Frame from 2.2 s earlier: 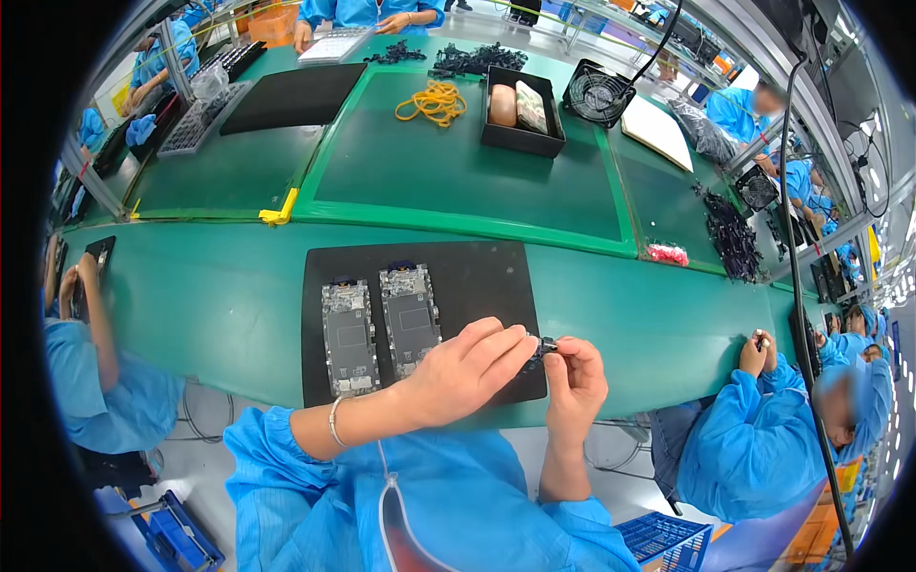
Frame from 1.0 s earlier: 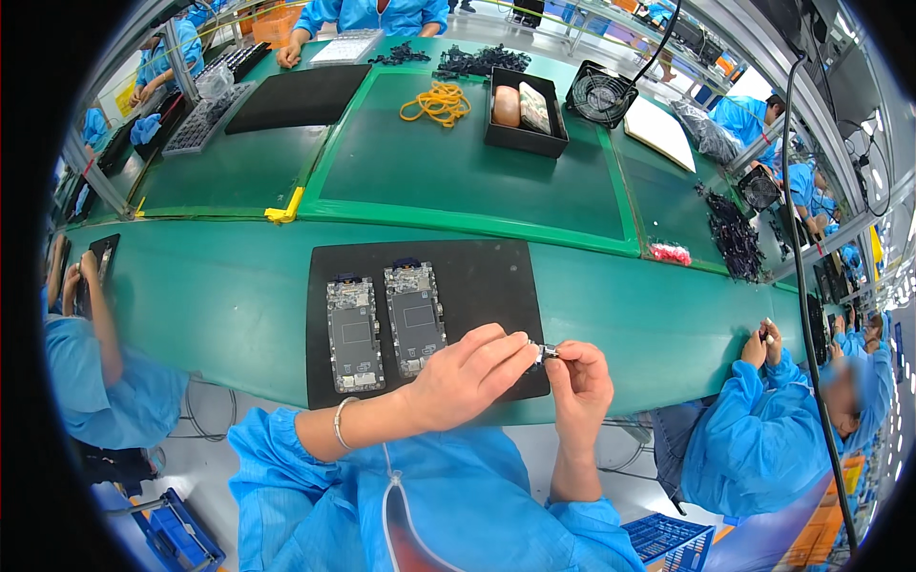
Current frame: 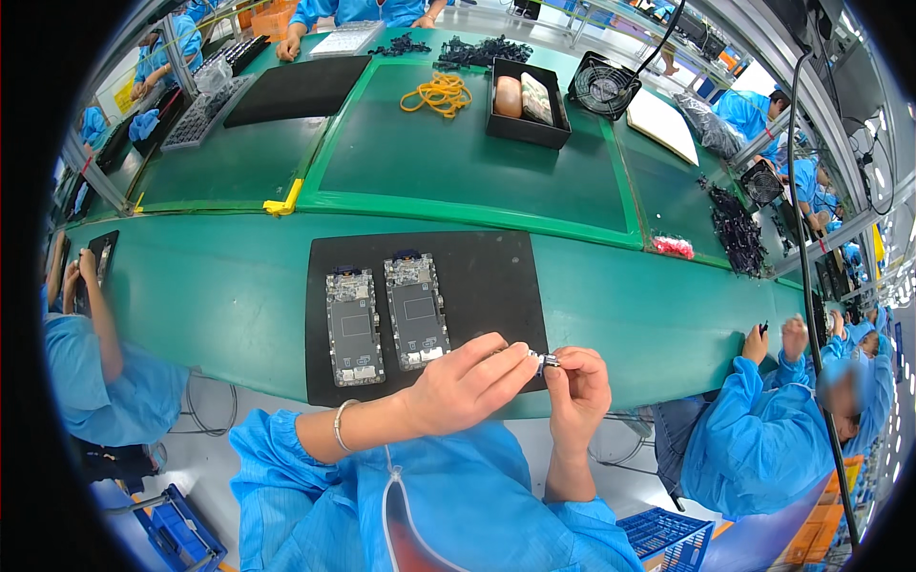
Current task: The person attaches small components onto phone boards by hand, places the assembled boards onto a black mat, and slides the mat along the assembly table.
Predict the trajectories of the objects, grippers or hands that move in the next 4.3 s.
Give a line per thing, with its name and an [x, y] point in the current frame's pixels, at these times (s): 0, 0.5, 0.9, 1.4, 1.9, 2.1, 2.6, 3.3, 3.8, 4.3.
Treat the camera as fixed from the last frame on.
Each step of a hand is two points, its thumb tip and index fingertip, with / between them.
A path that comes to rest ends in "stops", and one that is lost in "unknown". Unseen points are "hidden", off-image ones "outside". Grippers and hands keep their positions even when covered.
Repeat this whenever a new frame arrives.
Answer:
phone board: [417, 310] [417, 310] [417, 310] [417, 310] [417, 310] [417, 310] [417, 310] [419, 310] [412, 333] [412, 336]
phone board: [531, 363] [531, 366] [531, 368] [532, 370] [530, 360] [511, 360] [502, 351] [484, 301] stops
left hand: [506, 372]/[535, 360] [505, 375]/[534, 363] [506, 376]/[534, 367] [508, 380]/[531, 371] [506, 368]/[530, 358] [497, 362]/[507, 349] [489, 349]/[493, 325] [411, 291]/[411, 248] [405, 321]/[411, 272] unknown
right hand: [544, 369]/[560, 361] [544, 372]/[560, 364] [543, 376]/[562, 367] [544, 381]/[560, 368] [545, 371]/[557, 359] [540, 356]/[541, 341] [522, 326]/[518, 321] [520, 289]/[517, 288] [441, 285]/[443, 284] [441, 287]/[440, 284]

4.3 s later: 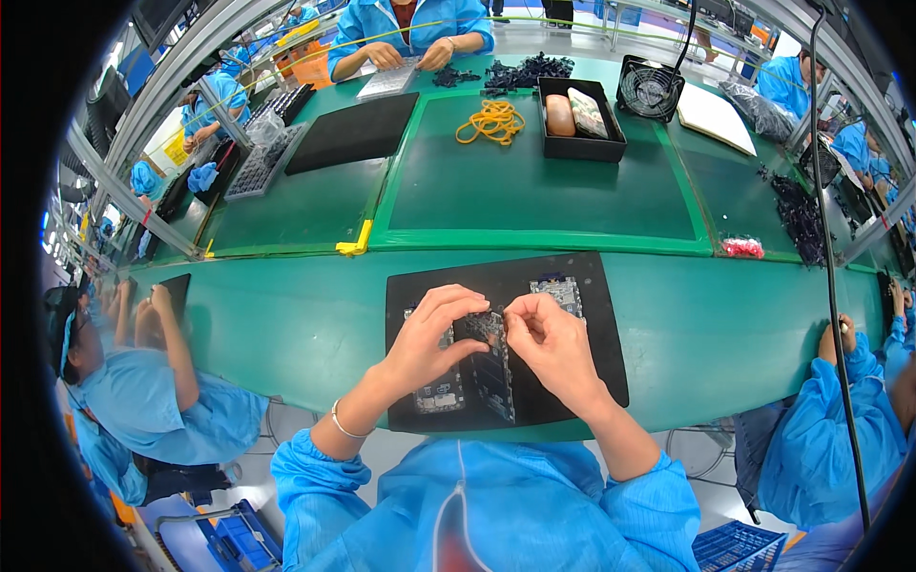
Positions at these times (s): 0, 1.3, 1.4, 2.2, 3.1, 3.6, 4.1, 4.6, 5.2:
black mat: [504, 342] [504, 342] [504, 342] [503, 346] [650, 327] hidden hidden hidden hidden
black mat: [170, 306] [170, 306] [170, 306] [170, 306] [170, 306] [170, 306] [170, 306] [224, 315] [272, 340]
phone board: [435, 373] [412, 374] [412, 374] [429, 349] [614, 330] hidden hidden hidden hidden
phone board: [488, 365] [485, 334] [485, 334] [485, 334] [485, 334] hidden hidden hidden hidden
right hand: [515, 315]/[514, 312] [444, 327]/[445, 325] [444, 327]/[444, 325] [562, 307]/[562, 303] [695, 237]/[690, 227] [522, 265]/[517, 262] [440, 293]/[436, 292] [314, 271]/[319, 287] [375, 299]/[394, 293]

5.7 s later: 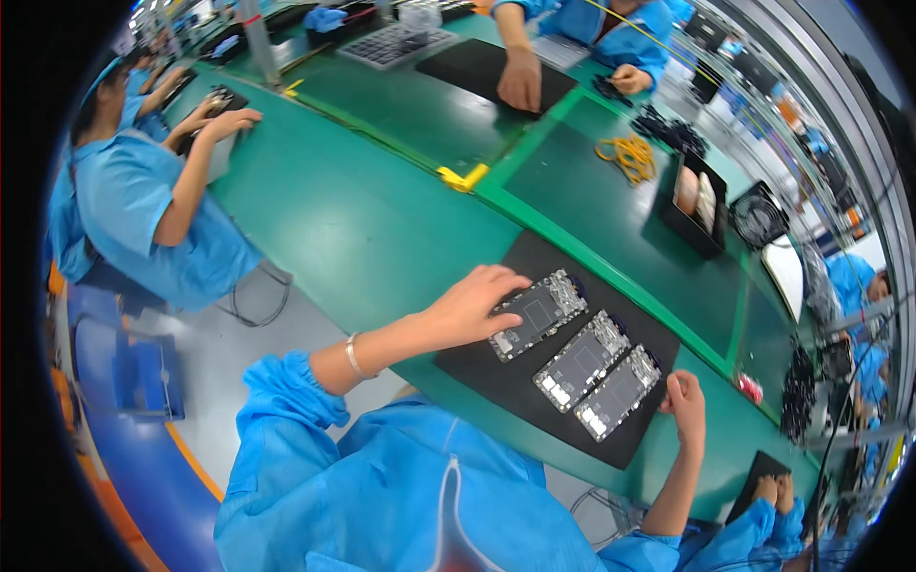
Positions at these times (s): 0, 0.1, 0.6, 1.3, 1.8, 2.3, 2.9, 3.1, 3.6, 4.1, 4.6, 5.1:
phone board: [537, 315] [544, 323] [544, 346] [555, 363] [550, 369] [550, 373] [543, 374] [543, 351] [525, 326] stops
phone board: [581, 362] [581, 362] [581, 362] [581, 362] [581, 362] [581, 362] [581, 362] [581, 362] [581, 368] [604, 391] [613, 402] [610, 405]
left hand: [514, 321]/[525, 286] [563, 318]/[581, 281] [548, 338]/[565, 305] [534, 368]/[563, 352] [525, 376]/[557, 365] [527, 377]/[559, 369] [526, 384]/[558, 379] [554, 343]/[577, 316] [600, 353]/[624, 324] [598, 390]/[629, 366] [593, 404]/[627, 398] [589, 406]/[626, 402]
right hand: [670, 379]/[671, 376] [673, 385]/[681, 375] [588, 348]/[593, 329] [567, 373]/[581, 362] [567, 381]/[579, 376] [563, 387]/[580, 380] [565, 388]/[578, 383] [580, 357]/[589, 348] [626, 378]/[630, 372] [626, 396]/[635, 384] [619, 413]/[633, 408] [618, 414]/[630, 412]

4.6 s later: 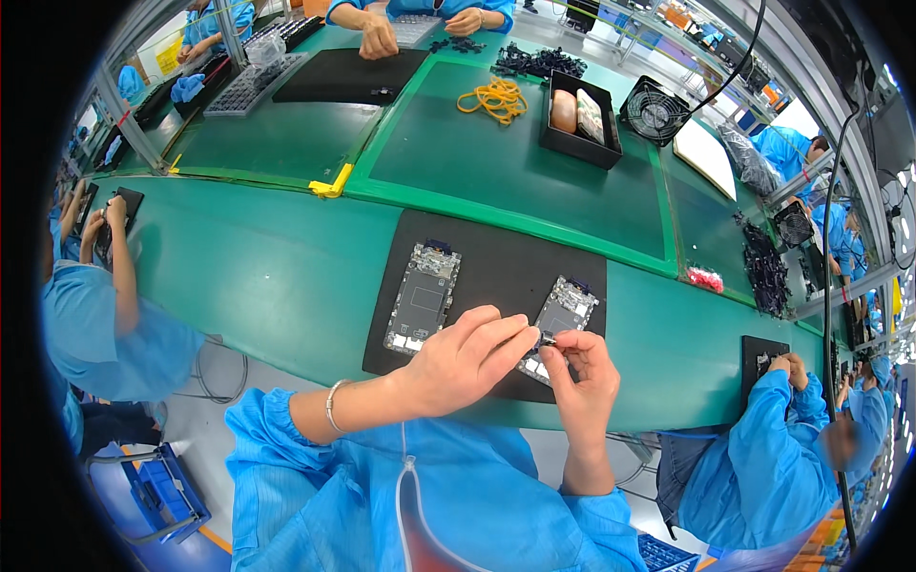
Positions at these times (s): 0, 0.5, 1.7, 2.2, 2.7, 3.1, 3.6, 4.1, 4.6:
phone board: [527, 343] [524, 347] [496, 301] stops
phone board: [558, 327] [558, 327] [561, 342] [576, 360] [576, 363] [570, 367] [571, 372] [558, 373] [557, 369]
left hand: [509, 351]/[533, 333] [504, 355]/[532, 338] [566, 338]/[589, 301] [564, 354]/[596, 331] [564, 362]/[590, 342] [549, 364]/[580, 354] [549, 372]/[580, 363] [540, 370]/[567, 362] [548, 367]/[566, 349]
right hand: [544, 352]/[557, 341] [542, 354]/[554, 348] [603, 326]/[603, 317] [593, 355]/[606, 347] unknown

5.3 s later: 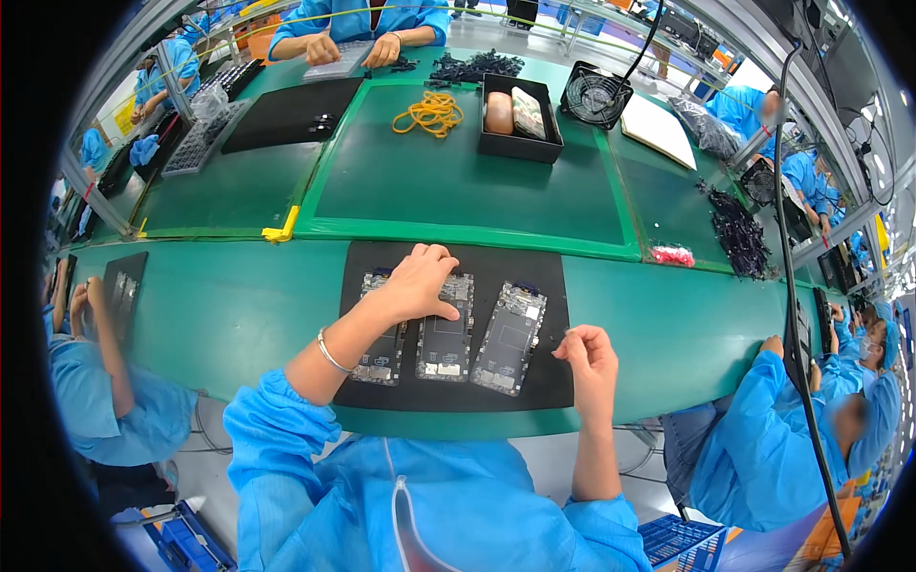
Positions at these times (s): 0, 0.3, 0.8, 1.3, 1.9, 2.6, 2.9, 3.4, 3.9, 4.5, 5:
black mat: [457, 326] [457, 326] [457, 326] [457, 326] [457, 326] [457, 326] [457, 326] [458, 332] [503, 331] [745, 325] [745, 325]
black mat: [122, 296] [122, 296] [122, 296] [122, 296] [122, 296] [122, 296] [122, 296] [122, 296] [122, 296] [122, 296] [244, 331]
phone board: [381, 335] [381, 335] [381, 335] [381, 335] [373, 338] [355, 356] [364, 358] [379, 328] [643, 345] stops
phone board: [445, 327] [448, 344] [441, 357] [443, 351] [437, 322] stops
phone board: hidden hidden hidden hidden hidden [112, 300] [112, 300] [112, 300] [112, 300] [112, 300] [223, 311]
left hand: [452, 315]/[454, 263] [445, 332]/[458, 284] [434, 348]/[443, 305] [438, 337]/[446, 293] [373, 320]/[377, 276] [357, 344]/[355, 297] [361, 349]/[360, 303] [370, 314]/[369, 265] [369, 355]/[358, 321] [446, 366]/[430, 306] [206, 298]/[215, 321]
right hand: [571, 336]/[568, 335] [528, 326]/[525, 326] [473, 328]/[478, 320] [494, 307]/[491, 307] [475, 320]/[472, 318] [392, 320]/[392, 313] [397, 317]/[397, 311] [565, 291]/[564, 290] [667, 277]/[665, 267] [562, 347]/[555, 327] [380, 335]/[383, 317]

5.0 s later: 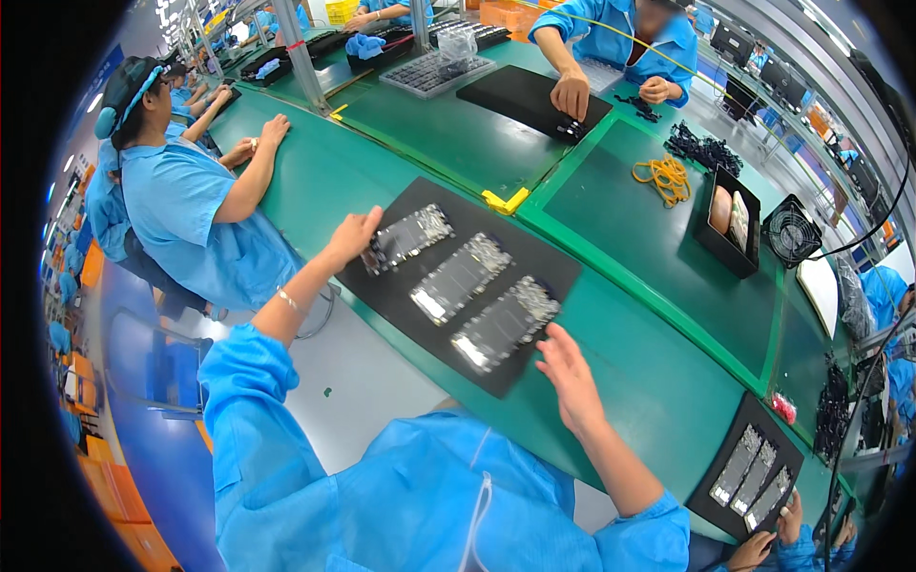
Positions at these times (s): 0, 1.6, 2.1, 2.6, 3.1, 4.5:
black mat: [458, 282] [613, 377] stops
phone board: [406, 239] [614, 382] [610, 395] [587, 357] [565, 345] [565, 345]
phone board: [461, 277] [461, 277] [461, 277] [461, 277] [635, 394] [649, 415]
left hand: [378, 211]/[371, 235] [584, 387]/[609, 363] [574, 392]/[606, 377] [595, 345]/[613, 307] [639, 380]/[662, 344] [618, 417]/[649, 404]
right hand: [549, 346]/[550, 330] [613, 395]/[621, 382] [607, 402]/[621, 395] [631, 368]/[641, 354] [677, 410]/[679, 398] [644, 423]/[658, 421]

